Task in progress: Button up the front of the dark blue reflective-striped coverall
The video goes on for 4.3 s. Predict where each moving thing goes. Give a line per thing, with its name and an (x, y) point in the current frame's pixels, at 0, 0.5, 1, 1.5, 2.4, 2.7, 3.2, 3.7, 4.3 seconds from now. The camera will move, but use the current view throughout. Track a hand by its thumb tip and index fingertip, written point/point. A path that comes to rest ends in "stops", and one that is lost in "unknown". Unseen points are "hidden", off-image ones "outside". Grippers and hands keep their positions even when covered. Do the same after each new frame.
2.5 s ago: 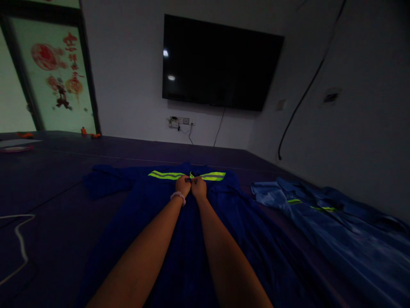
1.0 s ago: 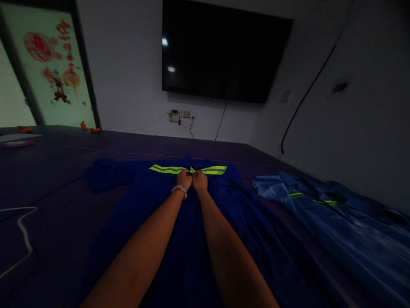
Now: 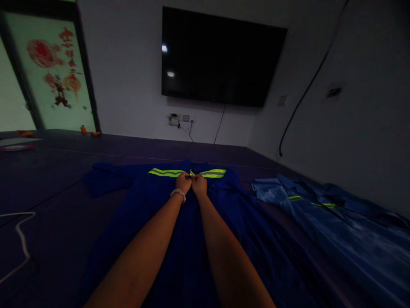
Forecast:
left hand: (189, 180)/(191, 176) (189, 178)/(191, 176) (187, 179)/(190, 175) (187, 178)/(190, 172) (195, 188)/(190, 193) (193, 190)/(188, 196) (186, 196)/(188, 200) (185, 197)/(191, 198) (184, 199)/(191, 198)
right hand: (193, 177)/(192, 179) (193, 177)/(192, 179) (194, 178)/(193, 178) (191, 178)/(192, 177) (194, 179)/(190, 178) (195, 187)/(194, 185) (189, 191)/(194, 202) (188, 197)/(191, 201) (191, 198)/(192, 200)

